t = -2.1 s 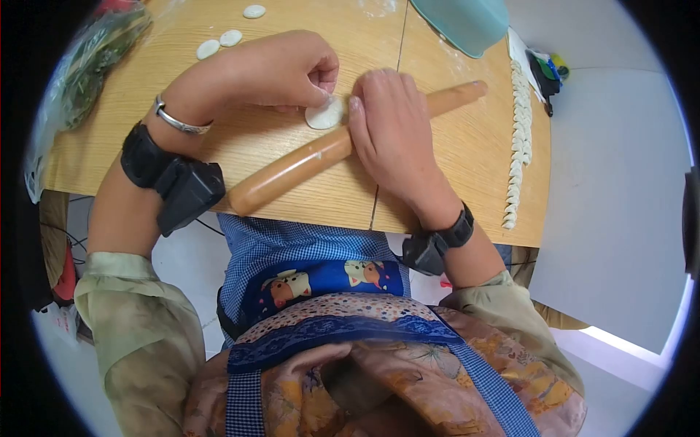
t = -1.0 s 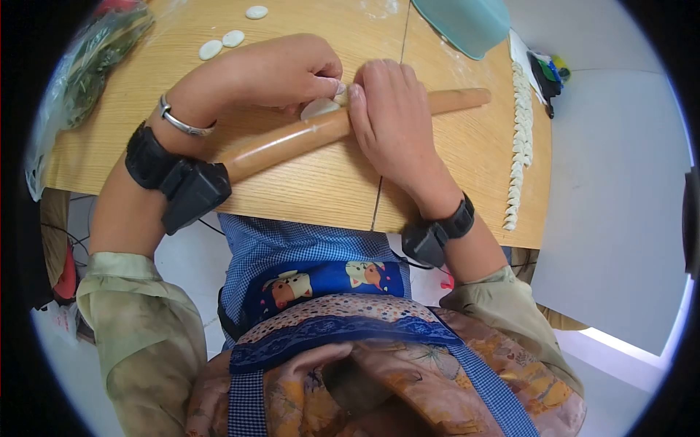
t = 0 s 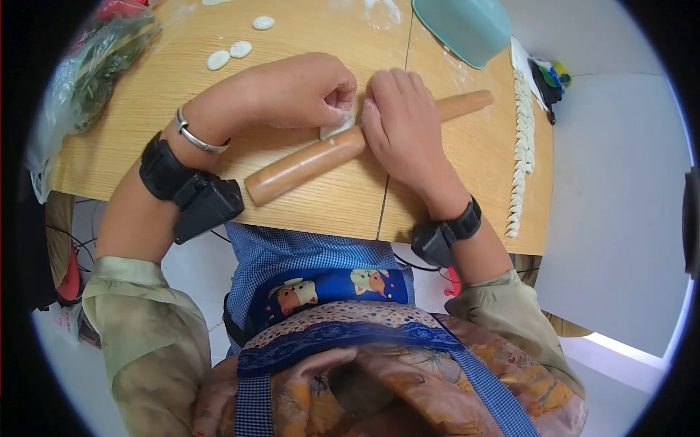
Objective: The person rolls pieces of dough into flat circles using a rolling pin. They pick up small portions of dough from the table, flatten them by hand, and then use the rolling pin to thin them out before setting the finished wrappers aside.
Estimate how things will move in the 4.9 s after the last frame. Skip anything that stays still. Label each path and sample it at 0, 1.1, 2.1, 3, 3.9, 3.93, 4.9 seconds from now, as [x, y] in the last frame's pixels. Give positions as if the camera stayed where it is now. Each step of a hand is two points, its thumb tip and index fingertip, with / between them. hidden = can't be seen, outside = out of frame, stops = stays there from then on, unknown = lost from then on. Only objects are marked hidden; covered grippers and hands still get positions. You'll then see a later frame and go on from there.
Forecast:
wooden rolling pin: [371, 137] [373, 130] [374, 128] [382, 160] [369, 129] [370, 133] [364, 114]
round white dough wrapper: [338, 126] [332, 116] [340, 111] [329, 122] [325, 118] [327, 120] [327, 106]
left hand: [336, 116]/[333, 111] [344, 104]/[331, 107] [342, 97]/[324, 96] [337, 109]/[335, 105] [328, 103]/[323, 97] [327, 105]/[324, 98] [339, 87]/[316, 92]
right hand: [366, 104]/[375, 99] [364, 110]/[375, 99] [368, 122]/[381, 107] [373, 152]/[386, 135] [357, 98]/[370, 89] [359, 105]/[373, 96] [354, 85]/[363, 73]

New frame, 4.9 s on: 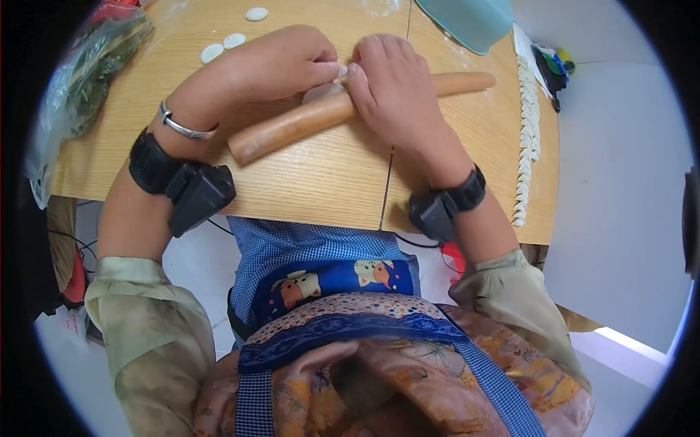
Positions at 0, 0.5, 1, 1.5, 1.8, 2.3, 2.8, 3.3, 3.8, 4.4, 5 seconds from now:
wooden rolling pin: [363, 102] [371, 123] [373, 128] [359, 84] [368, 118] [374, 130] [364, 106] [367, 118] [376, 131] [361, 97] [379, 136]
round white dough wrapper: [324, 94] [326, 106] [329, 103] [334, 69] [322, 99] [339, 103] [323, 98] [323, 100] [335, 109] [318, 92] [322, 103]
left hand: [336, 75]/[313, 81] [322, 90]/[317, 83] [342, 92]/[332, 90] [336, 69]/[317, 69] [334, 76]/[315, 73] [340, 90]/[334, 82] [318, 84]/[309, 78] [316, 82]/[307, 76] [338, 96]/[333, 86] [324, 81]/[310, 80] [327, 87]/[315, 81]
right hand: [351, 72]/[361, 60] [362, 117]/[374, 96] [365, 138]/[376, 104] [339, 54]/[345, 24] [359, 124]/[368, 75] [366, 150]/[377, 103] [349, 97]/[359, 60] [356, 123]/[367, 74] [364, 154]/[379, 98] [341, 80]/[347, 44] [371, 163]/[385, 104]

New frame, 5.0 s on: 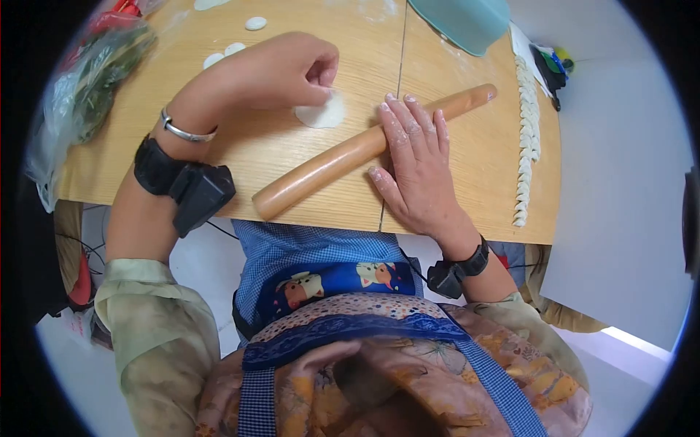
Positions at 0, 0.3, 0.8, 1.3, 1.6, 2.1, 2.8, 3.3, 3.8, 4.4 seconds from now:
wooden rolling pin: [376, 140] [376, 138] [364, 120] [357, 110] [375, 137] [362, 124] [375, 142] [375, 141] [348, 101] [372, 137]
left hand: [325, 93]/[314, 88] [331, 104]/[325, 97] [329, 86]/[311, 87] [327, 85]/[312, 84] [334, 96]/[323, 92] [329, 86]/[316, 91] [321, 97]/[317, 92] [317, 99]/[326, 90] [314, 88]/[325, 74] [310, 91]/[313, 81]
right hand: [370, 167]/[381, 109] [367, 167]/[380, 106] [345, 126]/[358, 76] [342, 102]/[347, 57] [368, 169]/[379, 106] [349, 132]/[356, 78] [368, 174]/[386, 108] [363, 172]/[382, 107] [321, 80]/[334, 41] [360, 168]/[380, 103]

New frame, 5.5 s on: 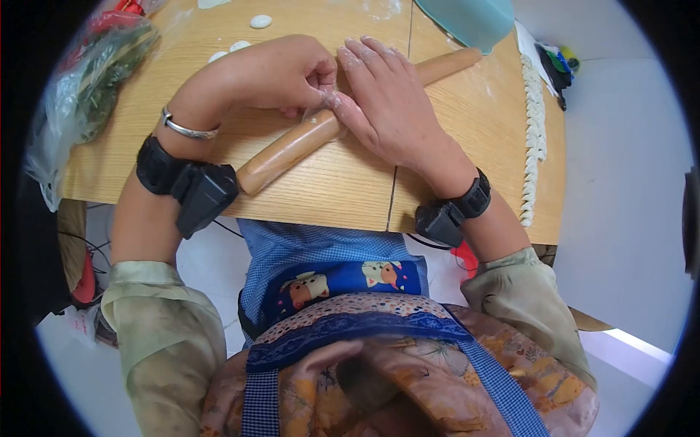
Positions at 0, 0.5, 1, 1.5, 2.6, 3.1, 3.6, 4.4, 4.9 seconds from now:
wooden rolling pin: [359, 108] [382, 132] [386, 137] [390, 138] [401, 129] [403, 129] [404, 128] [402, 130] [374, 127]
round white dough wrapper: [312, 113] [323, 118] [299, 106] [216, 145] outside stops
small white dough disc: [260, 21] [260, 21] [260, 21] [260, 21] [260, 21] [260, 21] [322, 80] [348, 112] [340, 120]
left hand: [322, 101]/[316, 99] [322, 98]/[317, 97] [299, 102]/[302, 94] [207, 144]/[218, 129] outside [257, 8]/[251, 3] [330, 80]/[320, 70] [349, 107]/[346, 107] [340, 117]/[336, 113]
right hand: [330, 104]/[347, 54] [369, 161]/[381, 99] [379, 155]/[376, 111] [381, 155]/[378, 116] [377, 158]/[377, 121] [380, 158]/[380, 123] [378, 160]/[379, 125] [375, 158]/[379, 123] [363, 117]/[373, 106]

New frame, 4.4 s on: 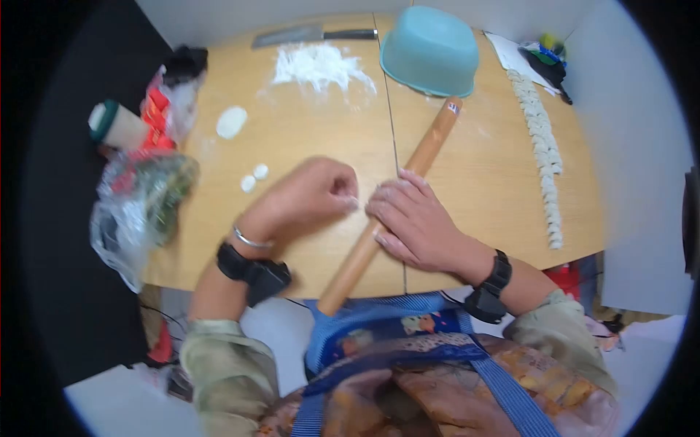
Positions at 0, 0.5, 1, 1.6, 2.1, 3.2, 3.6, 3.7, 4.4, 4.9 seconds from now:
wooden rolling pin: [395, 209] [372, 213] [370, 219] [375, 228] [366, 207] [364, 205] [372, 222] [376, 228] [368, 209] [376, 227]
small white dough disc: [352, 204] [346, 214] [343, 217] [343, 220] hidden hidden [342, 218] [345, 215] [340, 210] [344, 219]
left hand: [351, 201]/[349, 201] [344, 212]/[342, 209] [341, 214]/[340, 208] [340, 213]/[333, 210] [338, 209]/[333, 206] [339, 201]/[332, 205] [340, 211]/[335, 206] [341, 212]/[335, 210] [344, 202]/[337, 203] [342, 209]/[334, 210]
right hand: [379, 238]/[374, 210] [361, 207]/[367, 196] [362, 211]/[369, 201] [370, 217]/[375, 208] [346, 182]/[353, 177] [341, 182]/[349, 176] [361, 209]/[367, 200] [370, 218]/[375, 209] [348, 186]/[353, 178] [369, 221]/[376, 211]

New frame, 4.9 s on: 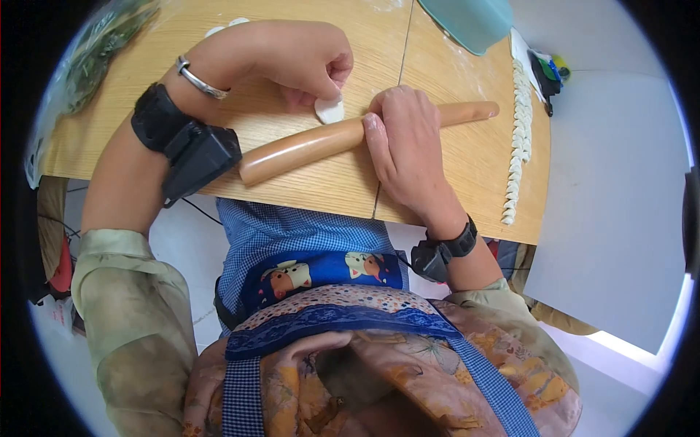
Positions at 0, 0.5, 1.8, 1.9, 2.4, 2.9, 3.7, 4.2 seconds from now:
wooden rolling pin: [370, 130] [363, 100] [369, 127] [371, 134] [371, 138] [369, 121] [371, 130] [369, 120]
small white dough disc: [329, 109] [327, 90] [326, 106] [326, 107] [325, 107] [324, 105] [329, 113] [324, 108]
left hand: [334, 96]/[322, 95] [346, 80]/[322, 88] [332, 89]/[323, 83] [327, 92]/[324, 82] [323, 95]/[328, 83] [332, 92]/[331, 84] [338, 100]/[332, 92] [327, 94]/[325, 86]
right hand: [364, 121]/[376, 111] [346, 73]/[359, 66] [355, 109]/[369, 86] [358, 131]/[370, 101] [349, 150]/[367, 118] [357, 112]/[372, 96] [356, 151]/[375, 101] [348, 133]/[369, 84]

